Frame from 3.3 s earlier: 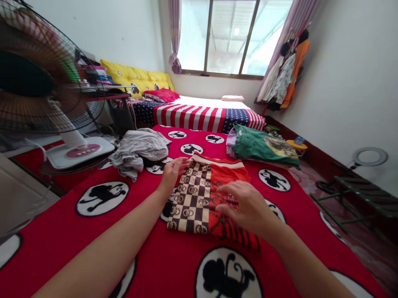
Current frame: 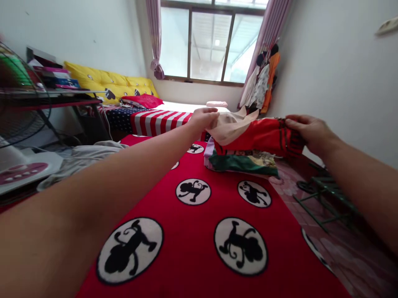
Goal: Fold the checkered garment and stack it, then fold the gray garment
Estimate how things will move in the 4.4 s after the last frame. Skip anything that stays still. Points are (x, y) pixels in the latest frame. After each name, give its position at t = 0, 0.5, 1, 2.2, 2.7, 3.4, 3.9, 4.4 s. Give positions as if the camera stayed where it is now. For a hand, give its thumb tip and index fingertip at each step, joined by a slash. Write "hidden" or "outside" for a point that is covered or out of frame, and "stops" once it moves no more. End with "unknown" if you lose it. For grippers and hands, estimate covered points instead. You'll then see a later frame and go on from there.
red and brown checkered garment: (254, 134) (246, 142) (240, 148) (214, 288) (249, 108) (237, 154) stops
left hand: (219, 117)/(219, 115) (206, 169)/(204, 165) (218, 171)/(219, 170) outside/(124, 278) (197, 96)/(196, 93) (204, 180)/(203, 176) (180, 222)/(183, 204) (180, 224)/(183, 204)

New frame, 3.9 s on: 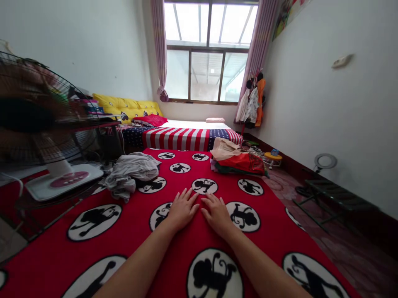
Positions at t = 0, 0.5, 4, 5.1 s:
left hand: (199, 205)/(199, 195) (199, 206)/(199, 195) (201, 205)/(196, 193) (158, 150)/(158, 150)
right hand: (204, 210)/(201, 200) (206, 211)/(202, 203) outside (197, 203)/(196, 205)

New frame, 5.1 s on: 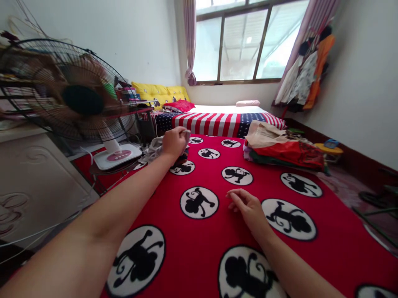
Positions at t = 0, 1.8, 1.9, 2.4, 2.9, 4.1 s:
gray garment: (159, 147) (226, 221) (222, 219) stops
navy and orange striped garment: hidden (172, 155) (172, 155) (170, 152) (155, 161) (159, 162)
left hand: (188, 131)/(189, 132) (214, 203)/(222, 197) (205, 184)/(210, 177) (178, 165)/(183, 161) (133, 166)/(140, 161) (212, 196)/(210, 197)
right hand: (231, 192)/(229, 193) (319, 184)/(326, 179) (306, 180)/(308, 174) (250, 194)/(246, 193) (250, 194)/(245, 193) (265, 190)/(265, 190)

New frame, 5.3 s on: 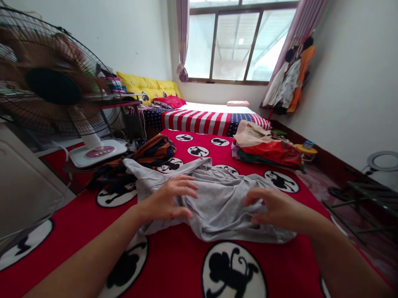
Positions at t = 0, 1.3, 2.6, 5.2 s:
gray garment: (211, 203) (207, 189) (224, 183) (206, 207)
left hand: (191, 213)/(197, 196) (184, 183)/(182, 181) (163, 165)/(162, 166) (194, 295)/(215, 254)
right hand: (254, 216)/(247, 207) (263, 172)/(261, 169) (331, 160)/(331, 164) (293, 178)/(288, 167)

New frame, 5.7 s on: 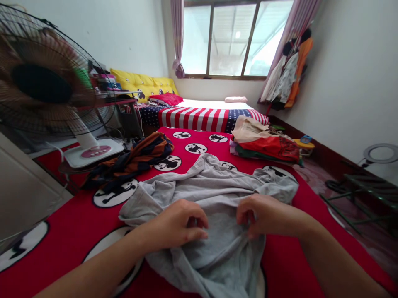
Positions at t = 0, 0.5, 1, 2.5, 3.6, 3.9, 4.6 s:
gray garment: (211, 214) (208, 208) (212, 188) (207, 191) (237, 199) (258, 189) (242, 204)
left hand: (211, 241)/(210, 233) (197, 204)/(192, 207) (205, 203)/(213, 187) (203, 165)/(198, 168) (221, 195)/(227, 197) (184, 187)/(190, 196) (229, 202)/(236, 192)
right hand: (251, 233)/(240, 227) (236, 182)/(237, 185) (226, 201)/(213, 200) (241, 209)/(236, 214) (276, 162)/(275, 169) (332, 162)/(335, 166) (236, 187)/(230, 179)

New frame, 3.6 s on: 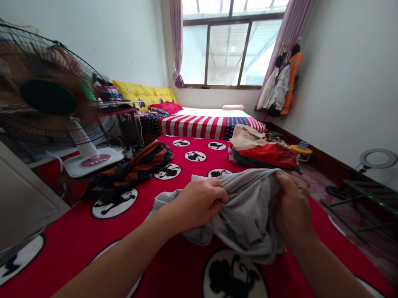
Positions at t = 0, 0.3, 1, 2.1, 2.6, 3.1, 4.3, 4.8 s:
gray garment: (236, 209) (257, 197) (241, 213) (223, 213) (225, 203) (228, 205) (234, 232) (231, 221)
left hand: (220, 204)/(226, 206) (184, 196)/(190, 205) (229, 211)/(235, 200) (213, 187)/(226, 181) (191, 162)/(189, 164) (162, 149)/(169, 147) (223, 202)/(223, 178) (162, 150)/(167, 145)
right hand: (272, 170)/(272, 178) (327, 170)/(330, 174) (235, 196)/(229, 187) (239, 188)/(233, 177) (288, 163)/(290, 165) (305, 165)/(313, 168) (247, 194)/(245, 181) (258, 177)/(262, 180)

